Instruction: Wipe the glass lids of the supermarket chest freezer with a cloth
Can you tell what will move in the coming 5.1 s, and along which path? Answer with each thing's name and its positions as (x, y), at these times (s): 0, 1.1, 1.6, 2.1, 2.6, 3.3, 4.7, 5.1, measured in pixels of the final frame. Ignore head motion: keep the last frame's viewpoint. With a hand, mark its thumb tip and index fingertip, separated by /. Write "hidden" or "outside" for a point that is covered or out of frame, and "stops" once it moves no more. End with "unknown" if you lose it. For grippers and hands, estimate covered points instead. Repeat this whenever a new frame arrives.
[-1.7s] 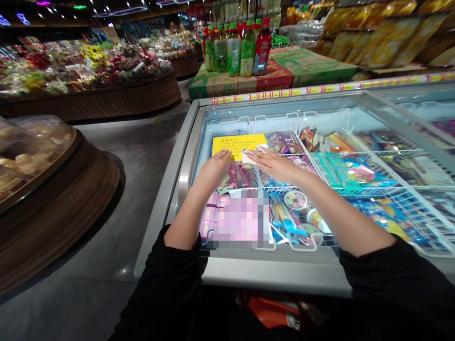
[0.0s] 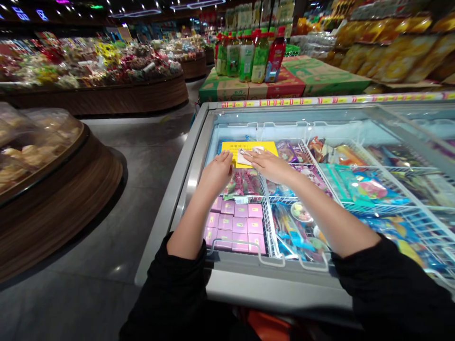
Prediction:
small white cloth: (247, 156) (238, 146) (247, 151) (248, 148) (255, 150) (265, 149) (263, 143) (275, 143)
left hand: (229, 166)/(233, 156) (228, 166)/(230, 156) (237, 170)/(238, 157) (242, 171)/(242, 159) (248, 170)/(248, 158) (246, 170)/(247, 158) (256, 173)/(257, 163) (265, 171)/(263, 164)
right hand: (249, 162)/(238, 154) (239, 149)/(231, 146) (248, 156)/(238, 151) (250, 151)/(241, 147) (256, 156)/(247, 149) (264, 152)/(255, 146) (264, 147)/(257, 141) (275, 147)/(267, 140)

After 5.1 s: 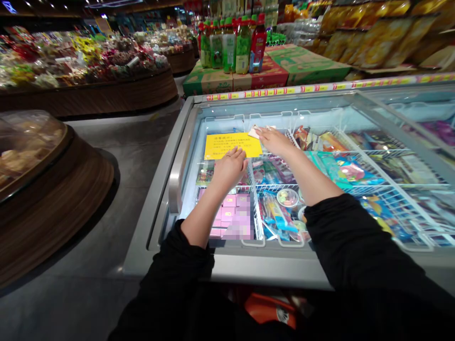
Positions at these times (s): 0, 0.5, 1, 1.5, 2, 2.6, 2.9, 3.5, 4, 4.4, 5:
small white cloth: (259, 133) (265, 135) (266, 134) (269, 138) (270, 146) (272, 145) (277, 155) (287, 152) (287, 155) (287, 158) (297, 147)
left hand: (247, 161)/(246, 154) (254, 161)/(254, 151) (254, 162)/(251, 149) (255, 162)/(252, 150) (255, 162)/(251, 150) (254, 161)/(252, 150) (253, 161)/(252, 150) (253, 161)/(253, 150) (254, 161)/(253, 150) (254, 162)/(256, 154) (275, 159)/(273, 148)
right hand: (259, 137)/(252, 131) (265, 139)/(259, 133) (266, 137)/(260, 131) (269, 143)/(262, 136) (272, 151)/(262, 145) (274, 152)/(265, 144) (280, 161)/(266, 153) (286, 161)/(273, 152) (286, 162)/(273, 154) (288, 165)/(274, 156) (296, 158)/(285, 148)

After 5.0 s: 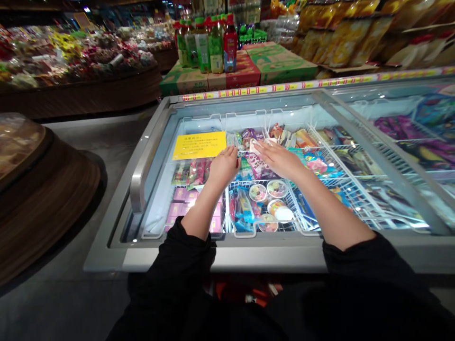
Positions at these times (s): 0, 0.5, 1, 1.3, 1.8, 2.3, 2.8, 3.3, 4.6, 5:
small white cloth: (259, 146) (260, 147) (258, 148) (249, 136) (248, 136) (246, 133) (247, 134) (247, 138) (250, 130) (255, 133)
right hand: (257, 156)/(250, 147) (261, 154)/(252, 147) (257, 152)/(248, 147) (246, 143)/(242, 137) (244, 142)/(241, 136) (244, 139)/(240, 133) (247, 140)/(240, 134) (246, 141)/(238, 137) (248, 135)/(244, 129) (254, 136)/(247, 133)

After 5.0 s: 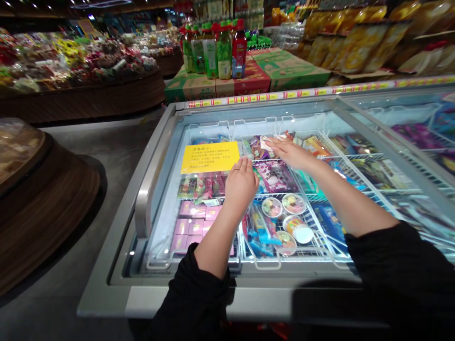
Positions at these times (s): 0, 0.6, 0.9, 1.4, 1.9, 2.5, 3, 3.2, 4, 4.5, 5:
small white cloth: (269, 143) (280, 139) (271, 139) (274, 138) (285, 139) (283, 148) (285, 151) (296, 156) (292, 155) (294, 157) (301, 153)
left hand: (254, 172)/(249, 160) (254, 172)/(250, 160) (253, 173)/(249, 160) (253, 172)/(249, 159) (251, 171)/(250, 158) (272, 170)/(266, 156) (272, 170)/(267, 156) (272, 170)/(267, 156) (272, 170)/(268, 156) (272, 170)/(269, 156) (274, 172)/(272, 160)
right hand: (270, 147)/(260, 142) (278, 143)/(270, 138) (268, 144)/(262, 139) (272, 143)/(265, 136) (281, 145)/(275, 139) (282, 155)/(272, 148) (284, 158)/(274, 149) (294, 162)/(282, 153) (292, 167)/(280, 155) (292, 166)/(280, 157) (298, 163)/(286, 154)

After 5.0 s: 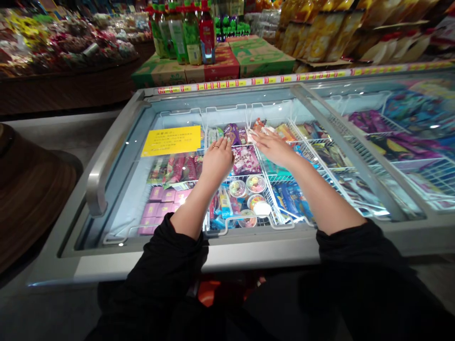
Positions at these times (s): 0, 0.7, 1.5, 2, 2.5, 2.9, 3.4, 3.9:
small white cloth: (257, 135) (264, 141) (267, 131) (263, 128) (264, 131) (268, 143) stops
left hand: (230, 152)/(231, 142) (255, 155)/(254, 142) (256, 156)/(252, 144) (254, 155)/(252, 144) (255, 155)/(252, 143) (253, 155)/(252, 144) stops
right hand: (254, 144)/(246, 137) (263, 142)/(254, 139) (265, 135)/(258, 128) (260, 132)/(252, 128) (260, 135)/(252, 131) (268, 146)/(256, 141) (272, 145)/(261, 142) (271, 148)/(258, 144)

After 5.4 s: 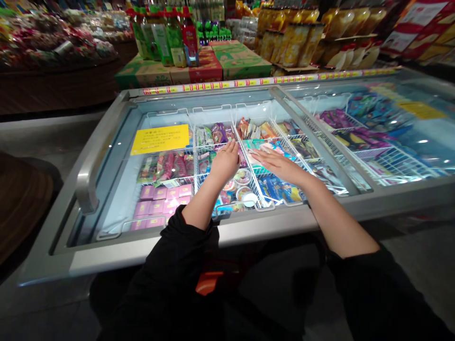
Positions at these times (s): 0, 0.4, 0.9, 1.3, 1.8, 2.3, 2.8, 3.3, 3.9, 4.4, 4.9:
small white cloth: (262, 152) (264, 155) (265, 161) (269, 169) (277, 177) (277, 184) (281, 188) (281, 188) (294, 184) stops
left hand: (238, 155)/(237, 143) (238, 156)/(238, 143) (236, 156)/(238, 144) (244, 169)/(246, 155) (247, 186)/(250, 172) (248, 186)/(250, 172) (248, 187)/(251, 172) (250, 190)/(254, 175) (268, 196)/(270, 182) stops
right hand: (260, 161)/(249, 154) (264, 163)/(252, 154) (264, 172)/(253, 161) (270, 177)/(257, 167) (278, 187)/(264, 177) (280, 194)/(266, 184) (284, 200)/(269, 188) (284, 202)/(270, 187) (293, 196)/(280, 181) (294, 201)/(281, 184) (299, 197)/(285, 184)

